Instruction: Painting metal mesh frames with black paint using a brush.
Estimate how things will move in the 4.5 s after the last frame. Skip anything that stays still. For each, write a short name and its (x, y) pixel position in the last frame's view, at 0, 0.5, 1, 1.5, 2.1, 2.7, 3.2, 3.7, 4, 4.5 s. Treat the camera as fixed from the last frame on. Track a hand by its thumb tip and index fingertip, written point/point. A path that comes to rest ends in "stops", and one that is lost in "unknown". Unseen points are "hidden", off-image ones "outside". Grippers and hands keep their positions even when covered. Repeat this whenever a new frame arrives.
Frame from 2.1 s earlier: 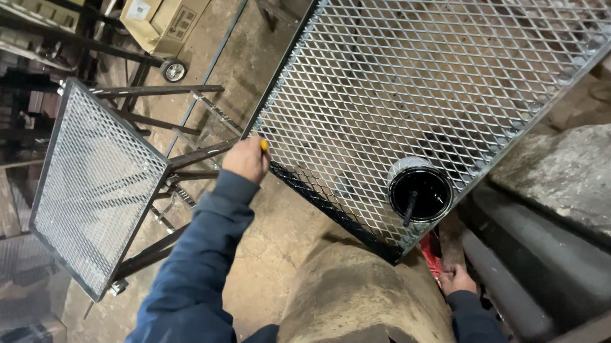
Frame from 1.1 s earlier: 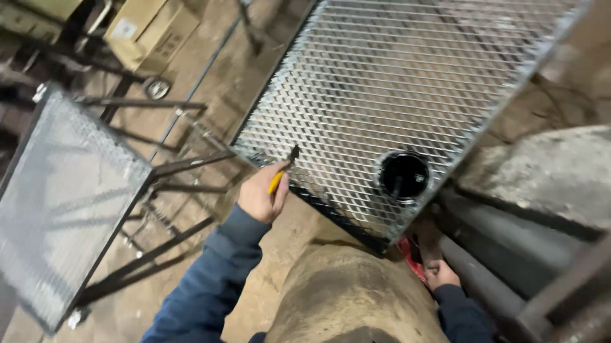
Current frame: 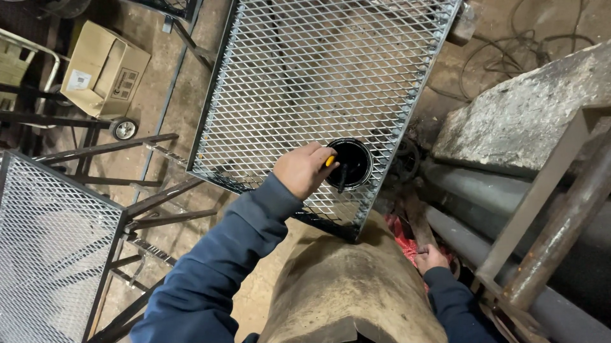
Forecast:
yellow-handled paintbrush: (330, 161) (331, 160) (326, 163) (267, 185) (150, 179) (147, 168) (156, 181) (153, 178) (146, 177) (162, 166)
left hand: (336, 166)/(334, 155) (337, 165)/(334, 154) (333, 168)/(329, 157) (243, 187)/(253, 185) (156, 176)/(151, 178) (156, 166)/(148, 169) (159, 172)/(151, 182) (159, 169)/(150, 179) (154, 169)/(147, 176) (168, 164)/(163, 167)
right hand: (416, 255)/(420, 250) (417, 255)/(421, 250) (418, 255)/(423, 250) (416, 245)/(422, 239) (403, 248)/(410, 241) (390, 249)/(395, 243) (389, 248)/(395, 242) (390, 245)/(396, 241) (391, 245)/(398, 242) (393, 247)/(402, 241)

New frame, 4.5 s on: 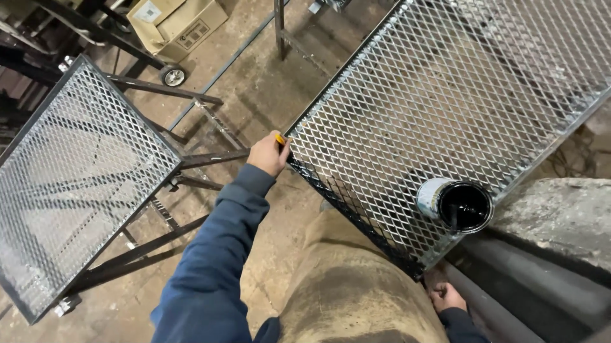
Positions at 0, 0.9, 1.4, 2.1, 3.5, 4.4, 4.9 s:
yellow-handled paintbrush: (282, 141) (287, 147) (291, 149) (303, 145) (284, 160) (271, 122) (275, 143)
left hand: (290, 141)/(281, 141) (294, 150)/(287, 144) (298, 154)/(291, 150) (302, 153)/(297, 151) (290, 160)/(280, 161) (279, 127)/(268, 127) (285, 139)/(280, 136)

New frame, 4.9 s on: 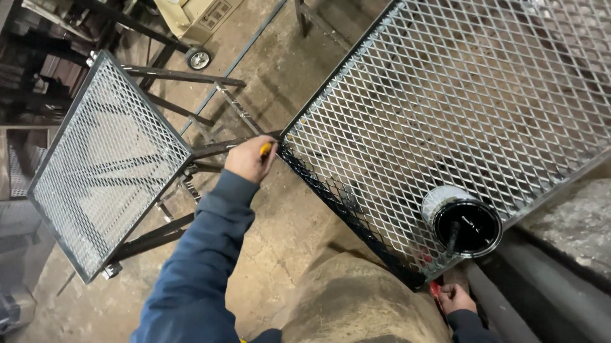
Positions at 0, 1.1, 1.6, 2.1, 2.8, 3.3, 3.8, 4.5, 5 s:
yellow-handled paintbrush: (266, 150) (312, 220) (458, 272) (473, 237) (471, 231) (463, 233) (350, 199) (256, 147) (264, 129)
left hand: (277, 146)/(272, 142) (319, 217)/(318, 212) (471, 278)/(476, 264) (481, 246)/(481, 232) (479, 239)/(478, 225) (474, 240)/(474, 226) (323, 191)/(336, 191) (262, 147)/(261, 140) (270, 132)/(271, 125)
right hand: (438, 293)/(443, 290) (446, 303)/(451, 300) (450, 305)/(455, 302) (451, 315)/(457, 312) (454, 315)/(459, 312) (451, 314)/(458, 311) (460, 307)/(468, 302) (421, 299)/(429, 297) (412, 286)/(424, 282)

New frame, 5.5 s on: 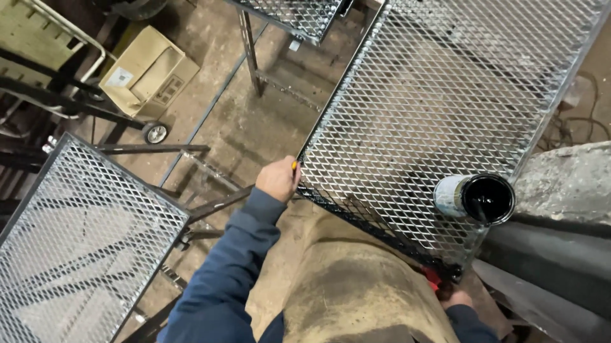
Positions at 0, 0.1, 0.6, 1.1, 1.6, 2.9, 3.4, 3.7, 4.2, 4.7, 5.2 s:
yellow-handled paintbrush: (295, 166) (299, 155) (298, 159) (303, 153) (295, 154) (284, 179) (298, 168) (302, 155) (332, 164) (517, 197) (504, 189)
left hand: (302, 162)/(295, 164) (304, 156)/(297, 158) (304, 158)/(301, 156) (307, 153)/(303, 152) (303, 158)/(296, 159) (290, 180)/(288, 175) (301, 169)/(300, 163) (306, 158)/(303, 158) (339, 172)/(338, 163) (521, 208)/(524, 190) (507, 197)/(506, 185)
right hand: (435, 298)/(448, 291) (435, 295)/(444, 284) (432, 299)/(442, 284) (430, 297)/(443, 284) (437, 298)/(445, 290) (439, 294)/(450, 284) (434, 289)/(442, 275) (427, 295)/(434, 285) (428, 291)/(431, 285) (440, 312)/(447, 312) (443, 315)/(449, 313)

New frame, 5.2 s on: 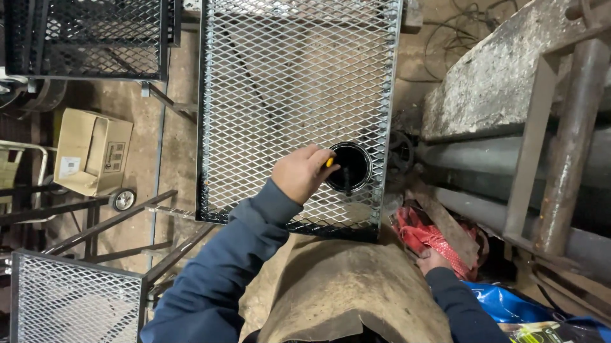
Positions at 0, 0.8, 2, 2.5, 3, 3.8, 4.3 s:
yellow-handled paintbrush: (330, 162) (333, 162) (157, 196) (158, 176) (157, 166) (164, 174) (164, 177)
left hand: (336, 167)/(330, 157) (337, 168)/(332, 158) (151, 205)/(153, 195) (163, 178)/(159, 173) (161, 163)/(160, 160) (169, 169)/(166, 170) (167, 175)/(165, 174)
right hand: (418, 260)/(423, 255) (418, 260)/(423, 255) (417, 244)/(425, 238) (418, 251)/(423, 246) (413, 250)/(420, 245) (410, 249)/(419, 242) (410, 244)/(417, 238)

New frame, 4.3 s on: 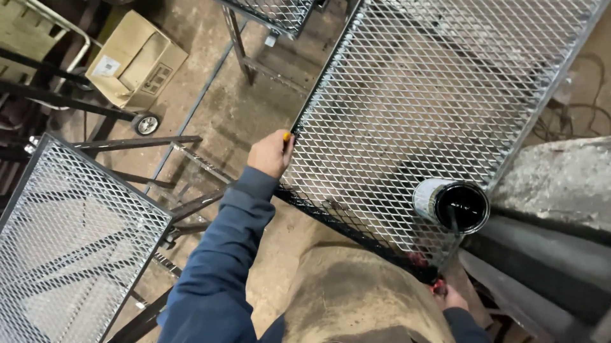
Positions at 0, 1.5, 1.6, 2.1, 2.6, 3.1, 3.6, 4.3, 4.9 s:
yellow-handled paintbrush: (287, 137) (277, 168) (272, 153) (291, 127) (294, 145) (297, 130) (298, 152) (295, 177) (294, 191)
left hand: (293, 137)/(289, 135) (283, 163)/(280, 161) (281, 155)/(275, 156) (292, 133)/(286, 132) (294, 146)/(296, 141) (296, 138)/(302, 131) (302, 163)/(300, 150) (300, 184)/(295, 170) (300, 200)/(294, 186)

